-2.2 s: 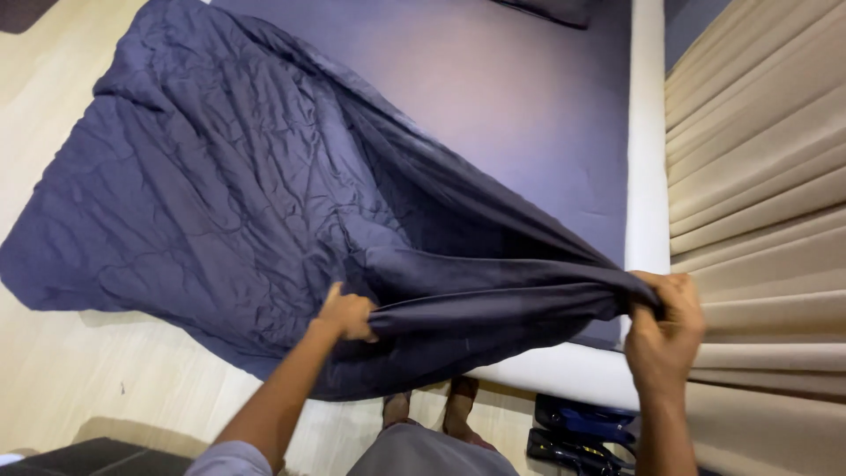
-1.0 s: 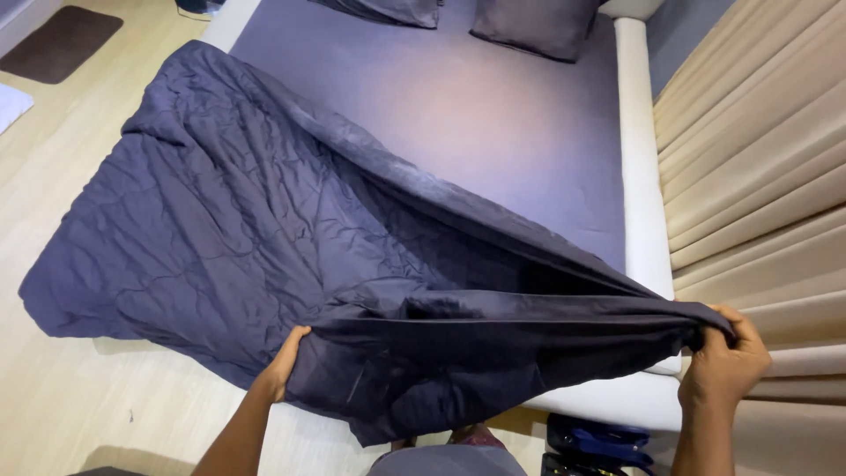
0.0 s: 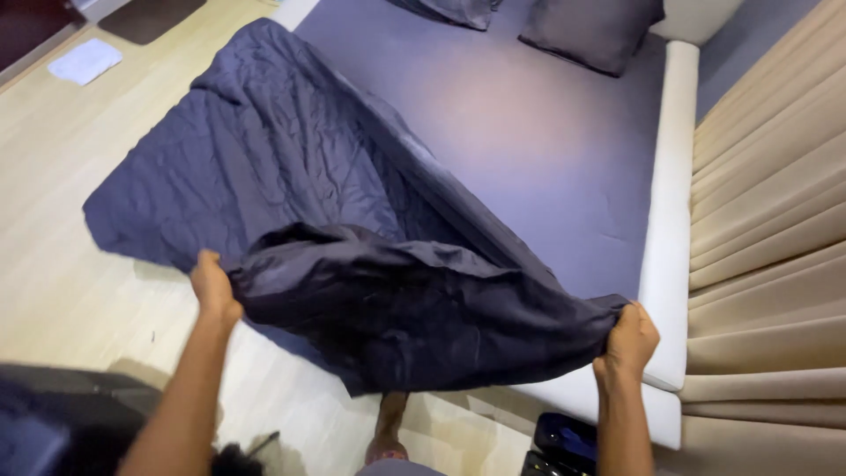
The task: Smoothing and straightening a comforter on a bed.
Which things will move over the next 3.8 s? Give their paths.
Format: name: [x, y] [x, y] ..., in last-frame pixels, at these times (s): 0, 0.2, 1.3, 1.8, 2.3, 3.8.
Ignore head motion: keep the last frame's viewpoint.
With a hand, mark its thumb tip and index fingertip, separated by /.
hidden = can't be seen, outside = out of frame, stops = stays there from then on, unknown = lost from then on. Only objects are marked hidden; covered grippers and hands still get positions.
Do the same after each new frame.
dark blue quilted comforter: [337, 231] [363, 226] [260, 210] [263, 255] [351, 222] [291, 275]
left hand: [212, 249]/[225, 255] [266, 310]/[227, 303] unknown
right hand: [625, 309]/[615, 308] [600, 297]/[597, 304] [378, 422]/[369, 430] [549, 331]/[541, 335] [554, 239]/[539, 233] [618, 371]/[639, 383]

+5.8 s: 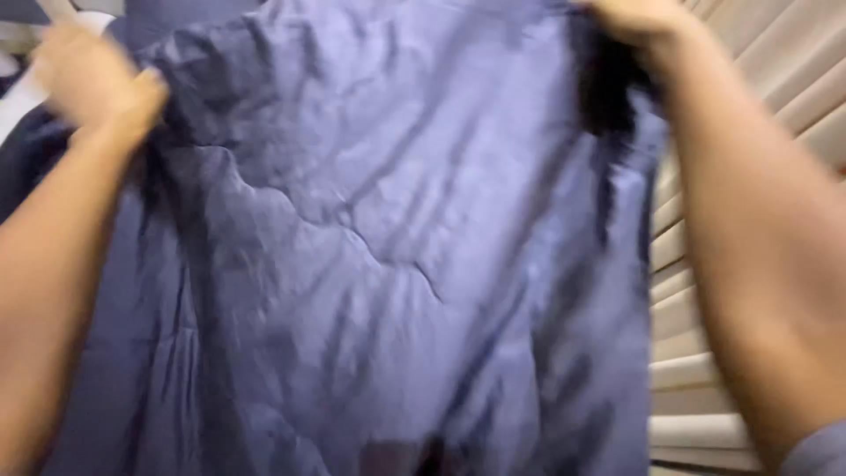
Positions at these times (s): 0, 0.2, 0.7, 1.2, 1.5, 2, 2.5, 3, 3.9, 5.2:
dark blue quilted comforter: [357, 264] [359, 283] [378, 299] [378, 299] [430, 266] [426, 267] [406, 257] [378, 258] [403, 274] [383, 262]
left hand: [157, 83]/[119, 47] [393, 119]/[391, 71] [477, 264]/[465, 250] [496, 383]/[486, 377] [476, 401]/[458, 387] [452, 344]/[434, 319] [353, 330]/[345, 332] [371, 358]/[353, 337] [498, 341]/[494, 337] [466, 329]/[471, 318]
right hand: outside/[594, 12] [546, 67]/[558, 47] [597, 257]/[588, 261] [612, 367]/[604, 371] [599, 383]/[607, 389] [559, 322]/[588, 319] [565, 320]/[563, 315] [517, 358]/[526, 362] [501, 349]/[505, 345] [518, 362]/[499, 354]

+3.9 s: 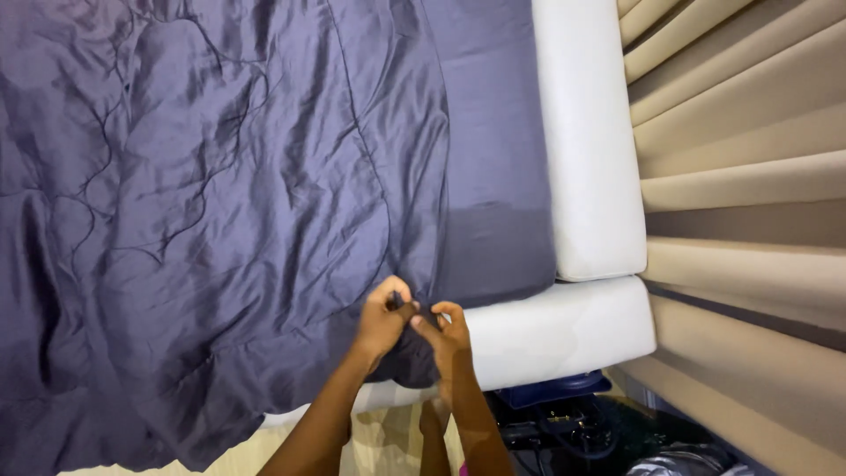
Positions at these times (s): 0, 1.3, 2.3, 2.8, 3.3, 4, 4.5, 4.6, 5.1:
dark blue quilted comforter: [211, 212] [117, 204] [168, 184] [203, 169] [207, 180] [238, 136] [233, 155] [224, 154] [280, 157]
left hand: [416, 303]/[409, 299] [310, 320]/[316, 302] [413, 312]/[396, 294] [389, 168]/[399, 149] [373, 95]/[382, 92] [376, 118]/[374, 118] [416, 146]/[384, 116] [392, 122]/[375, 100] [447, 92]/[437, 85]
right hand: [420, 316]/[429, 307] [424, 358]/[402, 336] [410, 278]/[412, 267] [399, 270]/[436, 219] [399, 312]/[413, 284] [393, 321]/[408, 295] [423, 324]/[433, 296] [432, 324]/[433, 300] [510, 307]/[517, 318]

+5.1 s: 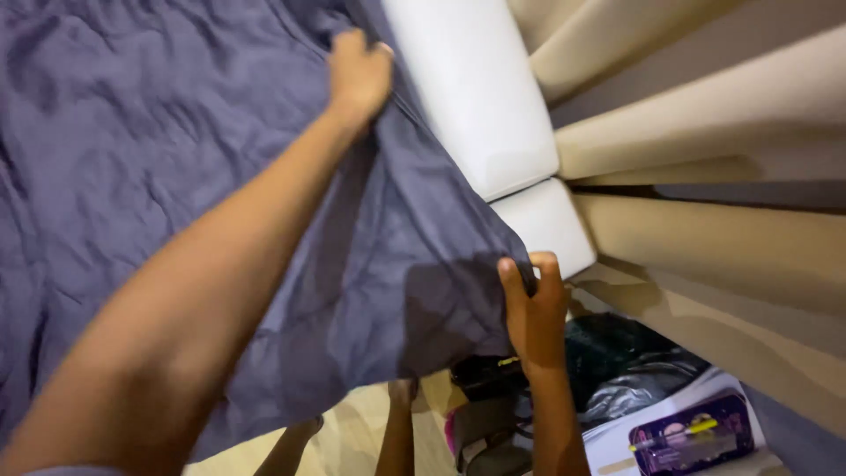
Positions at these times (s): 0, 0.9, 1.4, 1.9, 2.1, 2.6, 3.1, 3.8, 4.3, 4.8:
dark blue quilted comforter: [218, 159] [229, 213] [219, 228] [205, 225] [215, 197] [215, 197] [215, 197] [189, 173] [188, 165] [187, 159]
left hand: [384, 47]/[373, 42] [396, 130]/[348, 76] [426, 119]/[345, 68] [437, 152]/[396, 68] [442, 195]/[409, 110] [438, 202]/[401, 118] [200, 62]/[53, 1] outside unknown
right hand: [504, 260]/[516, 271] [461, 239]/[480, 189] [481, 185]/[507, 127] [479, 57]/[511, 2] [473, 43]/outside [464, 16]/outside outside [451, 13]/outside [453, 62]/[457, 1] [435, 59]/outside

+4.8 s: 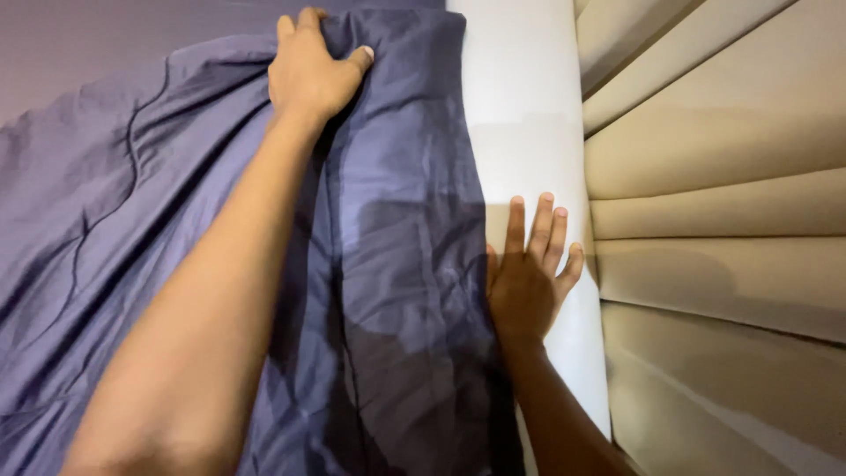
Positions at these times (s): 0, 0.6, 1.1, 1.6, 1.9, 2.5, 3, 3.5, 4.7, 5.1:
dark blue quilted comforter: [225, 264] [225, 228] [145, 390] [145, 390] [145, 390] [145, 390] [145, 390] [136, 381] [159, 362] [204, 322]
left hand: [363, 51]/[316, 11] outside [380, 357]/[360, 285] [383, 408]/[350, 342] [371, 397]/[333, 331] [307, 253]/[252, 193] [281, 314]/[251, 257] outside outside outside
right hand: [490, 244]/[521, 200] [452, 269]/[476, 221] [510, 276]/[515, 233] [511, 263]/[511, 221] [463, 427]/[494, 372] [435, 458]/[475, 407] [411, 281]/[442, 237] [487, 454]/[514, 463] [510, 399]/[516, 381] [520, 447]/[533, 448]

